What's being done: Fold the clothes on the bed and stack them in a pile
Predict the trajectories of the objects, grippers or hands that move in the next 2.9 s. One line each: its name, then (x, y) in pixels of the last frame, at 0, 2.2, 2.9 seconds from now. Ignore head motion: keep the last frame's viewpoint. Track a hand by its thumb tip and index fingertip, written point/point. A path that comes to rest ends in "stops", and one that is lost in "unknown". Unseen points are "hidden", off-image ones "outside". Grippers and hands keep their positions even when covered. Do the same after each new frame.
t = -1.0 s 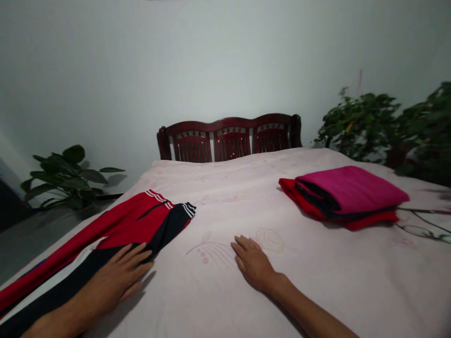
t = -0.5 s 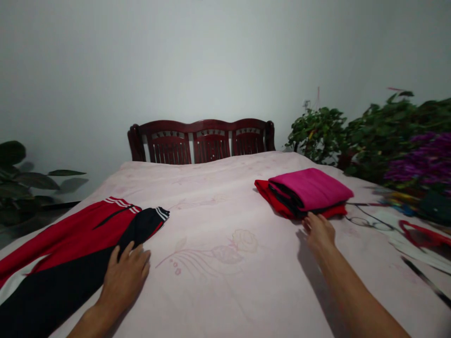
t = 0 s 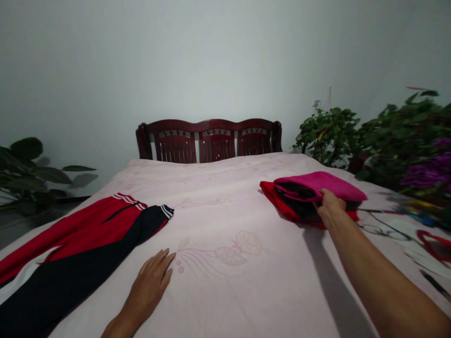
magenta and black jacket: (321, 188) (203, 265) (205, 266)
left hand: (169, 270)/(174, 255) (139, 259)/(148, 239) (154, 246)/(160, 234)

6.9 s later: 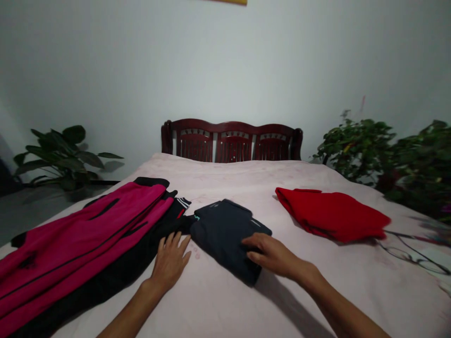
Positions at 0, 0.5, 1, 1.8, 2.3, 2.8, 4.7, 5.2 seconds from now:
navy jacket with turquoise panel: (229, 237) (222, 238) (212, 263) (190, 260) (189, 269) (185, 265) (55, 259) (55, 259)
left hand: (186, 251)/(188, 238) (174, 214)/(171, 209) (159, 228)/(165, 229) (118, 260)/(135, 240) (160, 240)/(166, 231) (150, 231)/(143, 218) unknown
right hand: (250, 256)/(240, 246) (252, 238)/(250, 226) (211, 280)/(198, 271) (269, 204)/(268, 206) (245, 239)/(228, 224) (236, 213)/(234, 210) (253, 266)/(245, 258) (253, 264)/(246, 261)

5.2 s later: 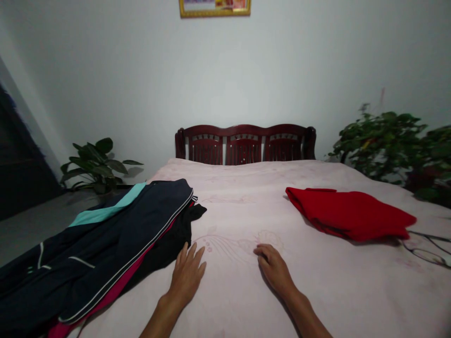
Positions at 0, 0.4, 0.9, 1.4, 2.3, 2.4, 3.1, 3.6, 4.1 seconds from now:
magenta and black jacket: (151, 261) (144, 263) (171, 232) (157, 232) (130, 232) stops
left hand: (202, 261)/(204, 248) (195, 223)/(192, 214) (189, 188)/(189, 189) unknown

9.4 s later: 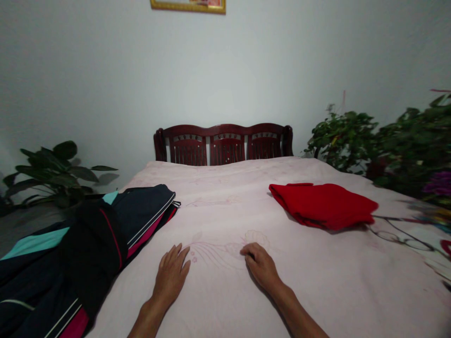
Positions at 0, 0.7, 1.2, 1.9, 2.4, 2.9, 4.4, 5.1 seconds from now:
red child's coat: (323, 206) (323, 206) (323, 206) (323, 206) (322, 202) (319, 189) (233, 233) (234, 246)
left hand: (185, 261)/(188, 249) (185, 261)/(188, 248) (185, 261)/(188, 249) (185, 261)/(187, 249) (185, 262)/(188, 249) (185, 261)/(189, 248) (195, 191)/(190, 187) (218, 266)/(209, 280)
right hand: (250, 257)/(242, 255) (250, 258)/(242, 255) (250, 258)/(242, 255) (276, 229)/(279, 232) (328, 208)/(320, 210) (325, 190)/(325, 189) (260, 198)/(260, 182) (270, 242)/(263, 244)

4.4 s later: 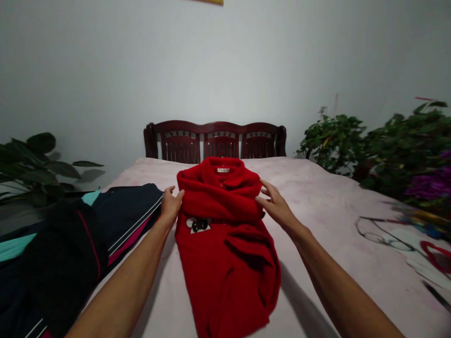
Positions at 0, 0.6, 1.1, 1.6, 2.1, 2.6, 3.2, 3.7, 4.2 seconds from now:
red child's coat: (225, 239) (226, 253) (224, 253) (218, 242) (220, 238) (225, 240) (226, 254) stops
left hand: (186, 192)/(181, 187) (209, 274)/(199, 290) (189, 264)/(191, 249) (193, 269)/(195, 249) (194, 271)/(196, 250) (192, 268)/(195, 248) (193, 271)/(195, 250) (183, 293)/(186, 266) (163, 282)/(171, 268)
right hand: (255, 201)/(255, 183) (263, 245)/(257, 248) (253, 221)/(252, 213) (211, 179)/(210, 178) (204, 205)/(202, 204) (265, 181)/(268, 179) (273, 240)/(277, 228) (281, 254)/(284, 242) (283, 254)/(285, 244)

